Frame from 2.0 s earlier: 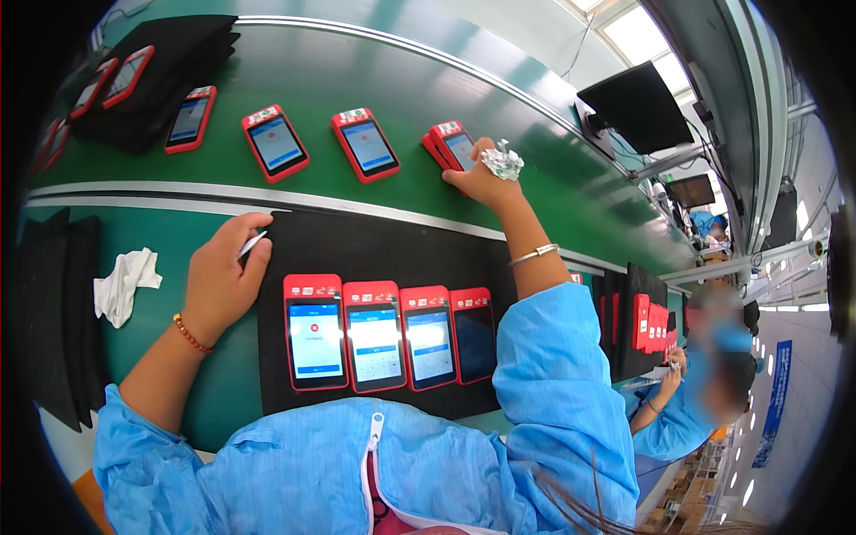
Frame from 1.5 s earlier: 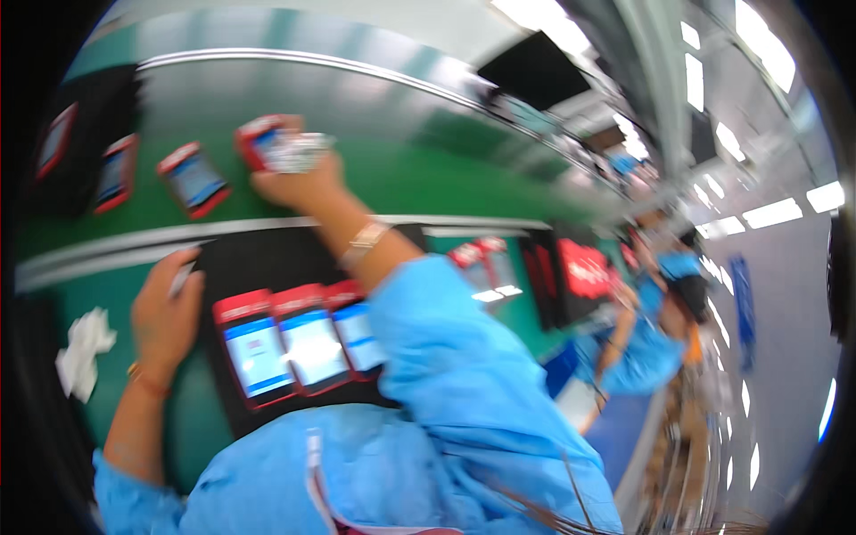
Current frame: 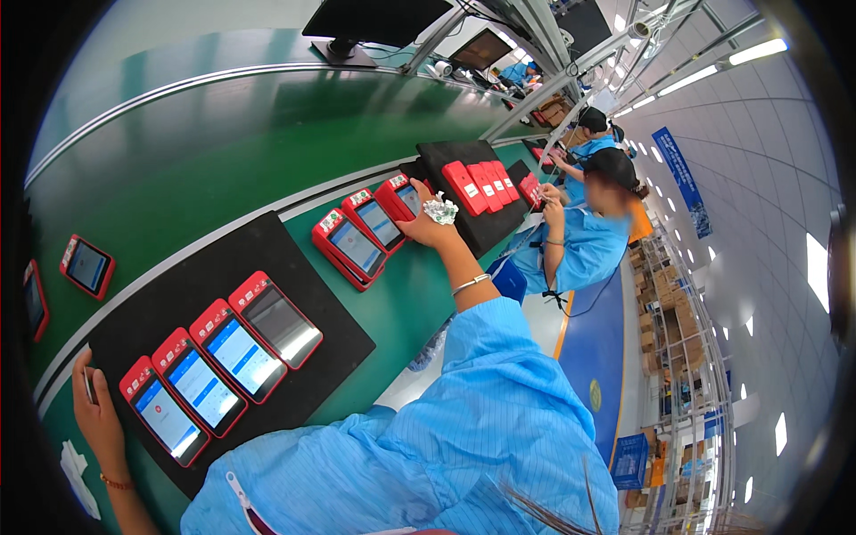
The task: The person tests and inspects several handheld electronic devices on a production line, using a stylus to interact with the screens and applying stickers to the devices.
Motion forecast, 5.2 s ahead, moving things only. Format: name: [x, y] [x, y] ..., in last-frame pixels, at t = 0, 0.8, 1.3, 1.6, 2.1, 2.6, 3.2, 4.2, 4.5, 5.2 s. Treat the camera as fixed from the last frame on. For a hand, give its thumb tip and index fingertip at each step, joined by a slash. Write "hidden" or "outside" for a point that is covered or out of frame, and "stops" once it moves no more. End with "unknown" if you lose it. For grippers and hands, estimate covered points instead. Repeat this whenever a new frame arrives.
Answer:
white stylus: [90, 387] [91, 389] [167, 455] [163, 447] [151, 452] [161, 456] [168, 451] [169, 448] [167, 449] [156, 460]
red handheld terminal: [277, 320] [277, 320] [277, 320] [277, 320] [262, 299] [265, 314] [267, 321] stops
left hand: [93, 371]/[84, 350] [96, 377]/[86, 358] [222, 462]/[138, 406] [219, 460]/[132, 387] [213, 468]/[128, 389] [216, 476]/[131, 390] [219, 466]/[139, 385] [217, 459]/[144, 385] [216, 460]/[140, 387] [211, 468]/[135, 412]
right hand: [395, 225]/[414, 178] [298, 345]/[280, 255] [276, 387]/[246, 287] [284, 384]/[247, 288] [273, 317]/[253, 267] [269, 364]/[251, 263] [284, 402]/[245, 294] [283, 398]/[248, 298] unknown

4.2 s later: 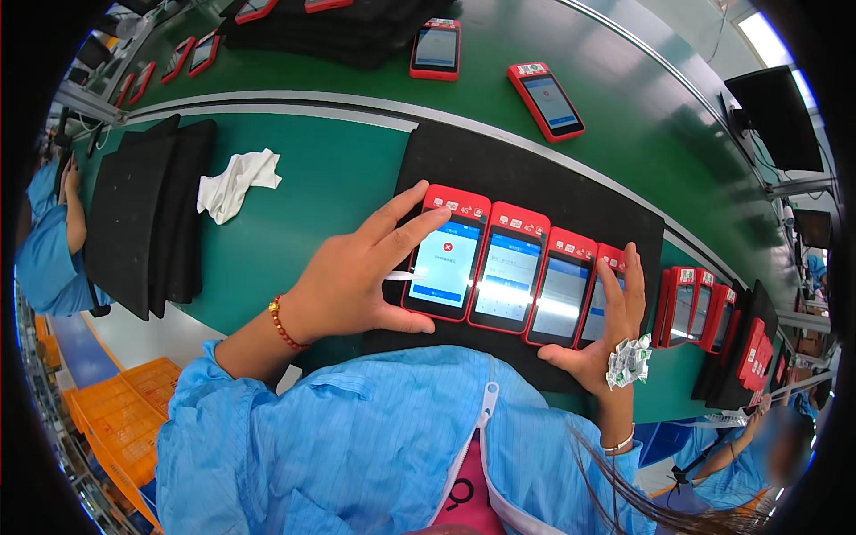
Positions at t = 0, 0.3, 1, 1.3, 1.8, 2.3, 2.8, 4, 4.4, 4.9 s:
white stylus: [397, 276] [393, 273] [369, 268] [373, 279] [364, 295] [357, 301] [346, 302] [351, 304] [346, 301] [380, 318]
left hand: [422, 326]/[449, 214] [420, 326]/[437, 209] [413, 330]/[401, 217] [403, 321]/[398, 235] [395, 319]/[405, 238] [401, 316]/[408, 235] [390, 313]/[396, 239] [392, 306]/[400, 231] [389, 301]/[398, 226] [419, 332]/[424, 257]

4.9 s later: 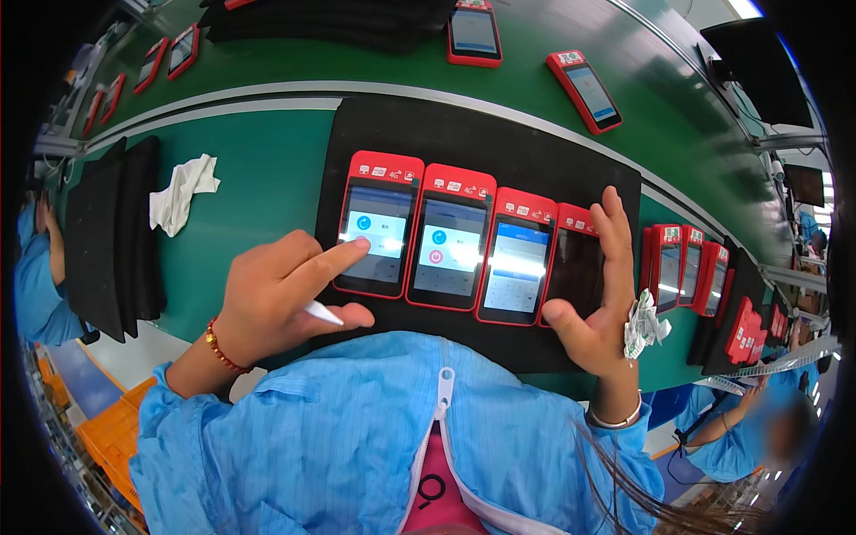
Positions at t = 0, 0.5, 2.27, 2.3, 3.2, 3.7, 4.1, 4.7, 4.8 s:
white stylus: [322, 313] [394, 304] [299, 158] [295, 173] [445, 191] [471, 259] [448, 225] [540, 294] [534, 281]
red handheld terminal: [377, 225] [377, 225] [352, 172] [356, 181] [340, 188] stops
red handheld terminal: [451, 238] [451, 238] [451, 238] [451, 238] [451, 238] [451, 238] [463, 224] [433, 224] [433, 224]
red handheld terminal: [574, 265] [574, 265] [574, 265] [574, 265] [574, 265] [574, 265] [580, 282] [596, 298] [598, 305]
left hand: [367, 324]/[359, 244] [404, 326]/[429, 245] [353, 284]/[370, 127] [345, 283]/[352, 129] [425, 284]/[467, 112] [418, 315]/[494, 195] [434, 313]/[494, 207] [485, 341]/[558, 237] [477, 334]/[547, 225]
right hand: [537, 305]/[593, 205] [486, 334]/[465, 214] [485, 339]/[494, 275] [485, 338]/[493, 275] [487, 343]/[496, 282] [502, 372]/[525, 301] [546, 336]/[557, 220] [548, 344]/[599, 268] [552, 348]/[620, 272]

